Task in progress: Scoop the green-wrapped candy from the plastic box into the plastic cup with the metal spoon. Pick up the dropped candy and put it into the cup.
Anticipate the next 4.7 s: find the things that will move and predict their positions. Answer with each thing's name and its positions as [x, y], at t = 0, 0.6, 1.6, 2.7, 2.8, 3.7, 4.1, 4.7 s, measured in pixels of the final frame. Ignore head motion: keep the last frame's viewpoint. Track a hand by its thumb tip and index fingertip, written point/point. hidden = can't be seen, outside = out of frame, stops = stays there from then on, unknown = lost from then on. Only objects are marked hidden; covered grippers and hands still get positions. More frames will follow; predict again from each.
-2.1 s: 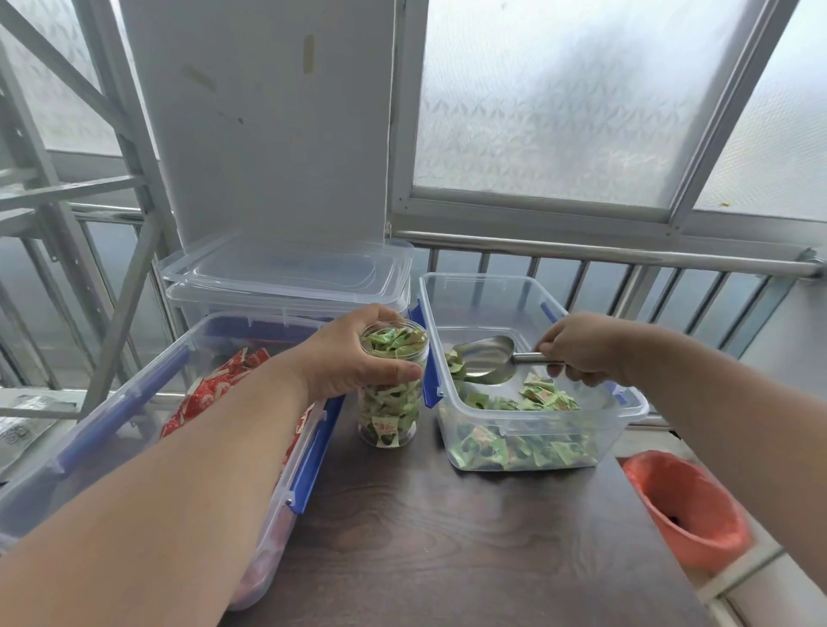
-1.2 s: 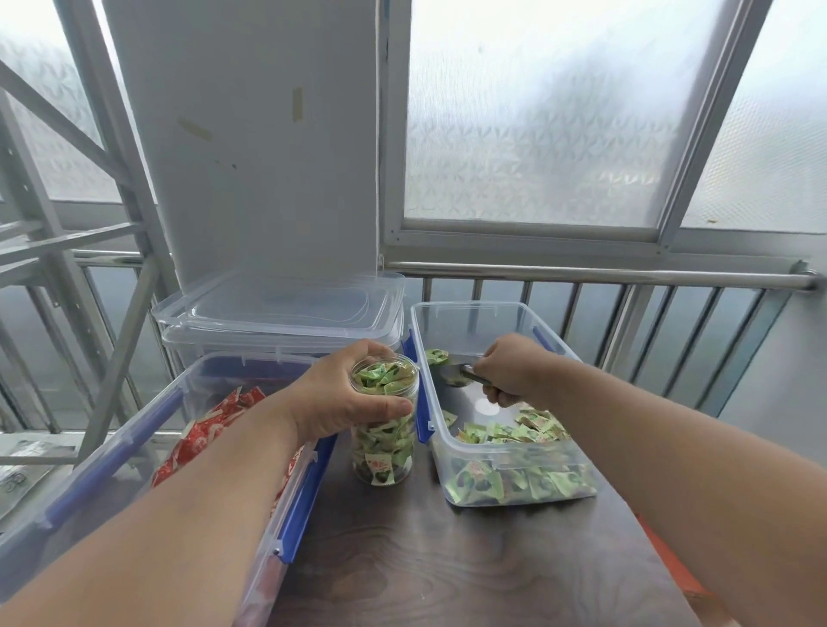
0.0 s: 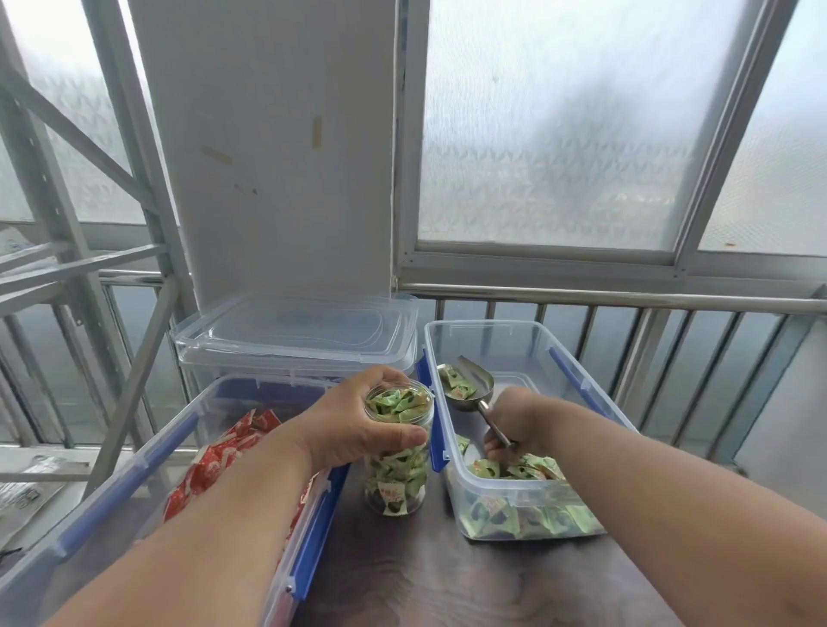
metal scoop: [472, 388] [475, 349] [449, 334] [474, 345] [486, 351] [504, 406] [492, 417] [475, 402]
clear plastic cup: [397, 452] [397, 452] [394, 451] [395, 452] [394, 453] [405, 478] [413, 487] [413, 487]
scoopful of green-wrapped candies: [456, 383] [451, 355] [415, 376] hidden hidden hidden hidden hidden
left hand: [427, 438]/[413, 386] [427, 436]/[399, 368] [392, 375]/[399, 379] [396, 393]/[398, 398] [394, 381]/[403, 383] [390, 394]/[392, 415] [395, 386]/[395, 387] [380, 414]/[392, 398]
right hand: [498, 424]/[491, 440] [536, 359]/[531, 387] [544, 324]/[539, 338] [548, 345]/[541, 367] [555, 354]/[547, 374] [561, 409]/[555, 426] [545, 421]/[530, 424] [504, 433]/[488, 414]

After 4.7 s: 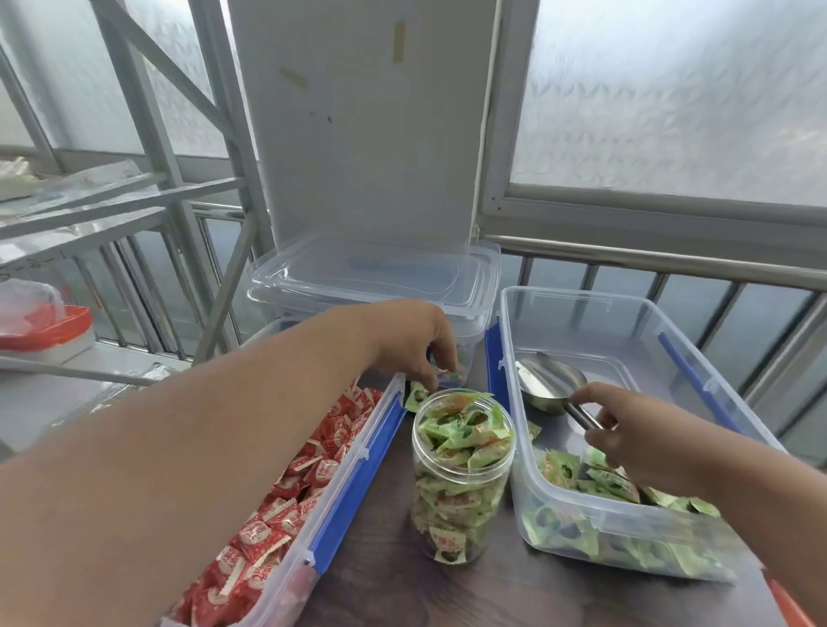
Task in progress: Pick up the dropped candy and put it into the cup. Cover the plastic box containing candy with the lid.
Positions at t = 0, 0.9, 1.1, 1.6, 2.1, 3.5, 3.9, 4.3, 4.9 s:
green-wrapped candy: [416, 398] [416, 398] [416, 398] [410, 402] [407, 381] [464, 413] [469, 411] hidden hidden
left hand: [437, 384]/[453, 368] [430, 376]/[443, 357] [415, 368]/[433, 348] [392, 373]/[407, 342] [394, 372]/[408, 351] [448, 397]/[462, 404] [452, 398]/[472, 398] [436, 323]/[448, 304] [416, 306]/[421, 288]
right hand: [586, 432]/[568, 405] [531, 347]/[516, 338] [442, 364]/[425, 362] [420, 404]/[402, 398] [404, 392]/[401, 383] [470, 415]/[456, 407] [481, 407]/[469, 397] [496, 334]/[493, 307] [477, 305]/[481, 300]

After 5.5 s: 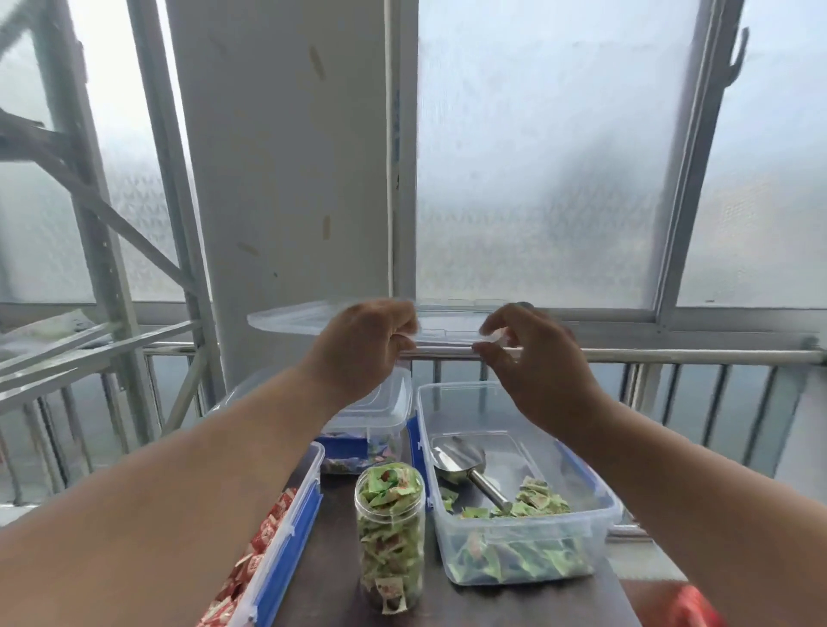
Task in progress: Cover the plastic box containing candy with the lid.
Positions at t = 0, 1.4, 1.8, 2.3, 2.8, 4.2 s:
clear plastic box lid: [388, 321] [505, 418] [501, 438] [506, 438] stops
left hand: [406, 342]/[401, 338] [441, 396]/[432, 400] [437, 411]/[429, 403] [451, 413]/[441, 406] [463, 440]/[439, 424] [463, 448]/[444, 419]
right hand: [478, 345]/[484, 333] [579, 432]/[588, 420] [571, 442]/[583, 428] [576, 450]/[591, 442] [583, 455]/[586, 457] [579, 457]/[611, 440]

